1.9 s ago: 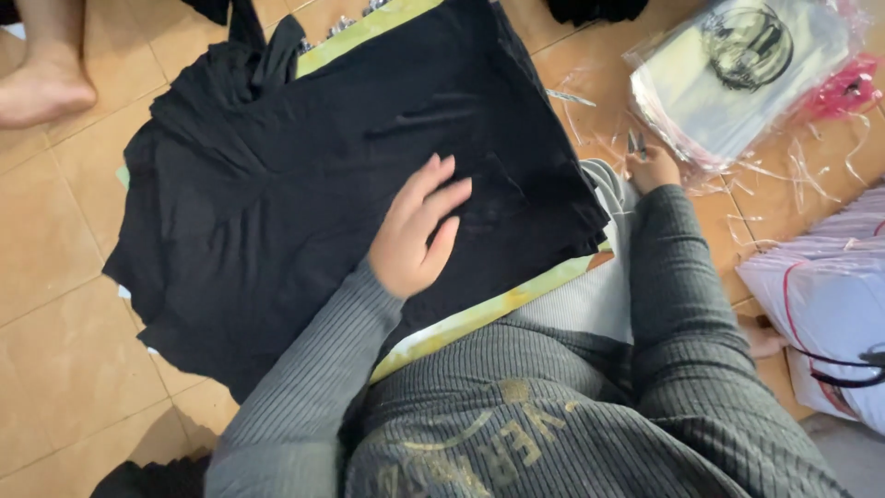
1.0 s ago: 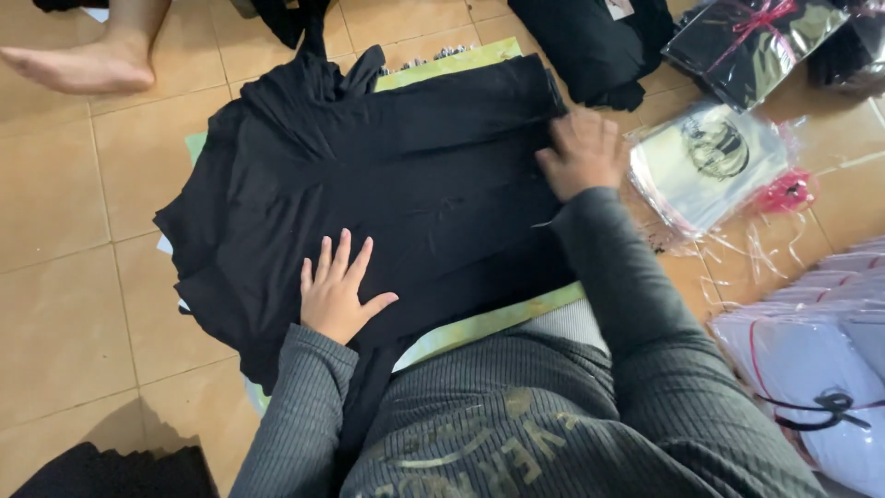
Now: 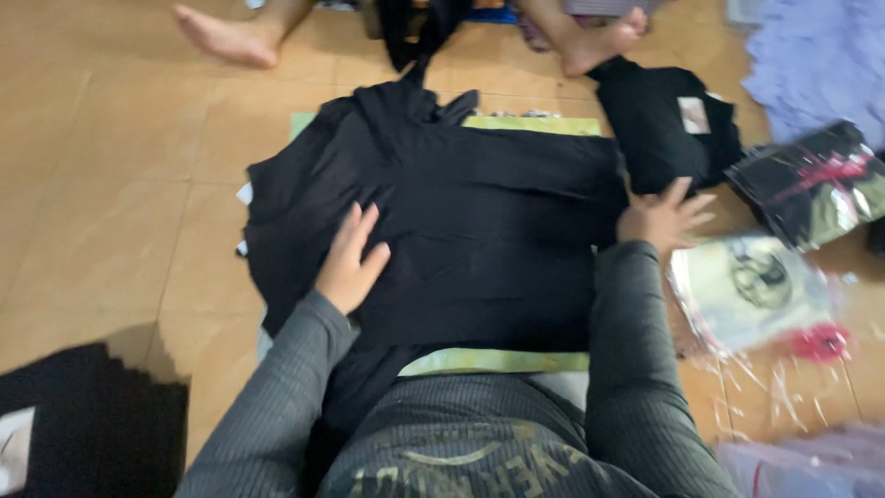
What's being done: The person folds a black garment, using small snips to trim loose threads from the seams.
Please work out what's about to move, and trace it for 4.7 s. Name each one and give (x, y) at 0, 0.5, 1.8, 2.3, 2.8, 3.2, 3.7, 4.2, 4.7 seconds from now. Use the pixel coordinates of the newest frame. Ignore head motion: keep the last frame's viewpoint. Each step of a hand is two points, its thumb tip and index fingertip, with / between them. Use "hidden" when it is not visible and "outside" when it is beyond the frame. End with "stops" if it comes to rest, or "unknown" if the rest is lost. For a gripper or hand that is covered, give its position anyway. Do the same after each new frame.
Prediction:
black long-sleeved garment: (429, 235) (440, 242) (450, 292) (438, 287) (439, 271) (437, 278) (421, 268) (438, 308) (453, 298)
left hand: (383, 246)/(373, 206) (321, 167)/(318, 147) (317, 283)/(300, 285) (325, 280)/(308, 286) (326, 272)/(314, 262) (326, 274)/(322, 261) (329, 275)/(327, 265) (321, 267)/(332, 260) (347, 259)/(336, 243)
right hand: (650, 193)/(682, 171) (631, 191)/(663, 168) (638, 249)/(637, 244) (662, 235)/(654, 234) (591, 241)/(616, 213) (471, 171)/(469, 165) (420, 130)/(417, 127) (678, 240)/(673, 214) (617, 278)/(627, 255)

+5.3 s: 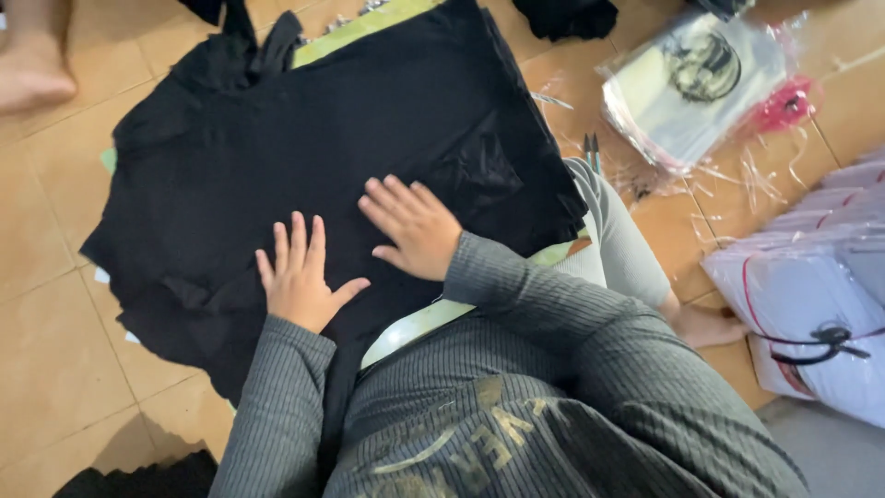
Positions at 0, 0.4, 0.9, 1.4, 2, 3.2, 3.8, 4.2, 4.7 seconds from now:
black long-sleeved garment: (359, 242) (356, 243) (360, 242) (371, 267) (356, 277) (334, 275) (342, 266) (334, 280) (334, 271)
left hand: (366, 282)/(319, 218) (377, 292)/(316, 217) (377, 292)/(317, 218) (161, 285)/(152, 260) (223, 304)/(223, 283) (429, 218)/(408, 212) (483, 187)/(469, 168) (445, 241)/(472, 227) (427, 247)/(419, 200)
right hand: (374, 246)/(366, 196) (506, 142)/(509, 102) (521, 114)/(518, 122) (516, 152)/(534, 128) (481, 181)/(475, 145) (465, 197)/(446, 175) (531, 156)/(489, 140) (577, 164)/(591, 140) (584, 188)/(581, 179)

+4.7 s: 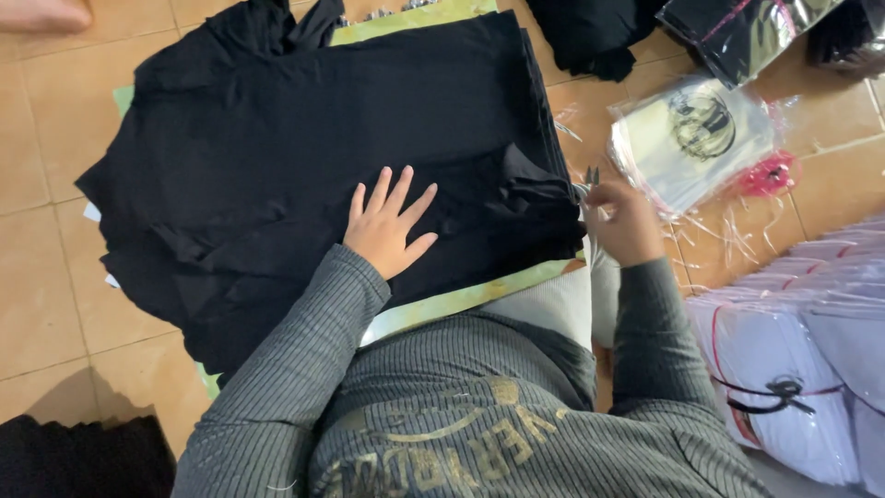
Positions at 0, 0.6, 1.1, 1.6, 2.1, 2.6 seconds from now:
black long-sleeved garment: (339, 242) (342, 226) (346, 228) (368, 227) (361, 235) (352, 236)
left hand: (434, 235)/(435, 187) (437, 243)/(446, 202) (447, 241)/(443, 181) (510, 217)/(529, 184) (531, 234)/(525, 171) (446, 169)/(468, 158)
right hand: (591, 207)/(588, 198) (510, 177)/(537, 146) (535, 134)/(549, 119) (555, 118)/(551, 124) (548, 119)/(550, 120) (516, 163)/(512, 145)

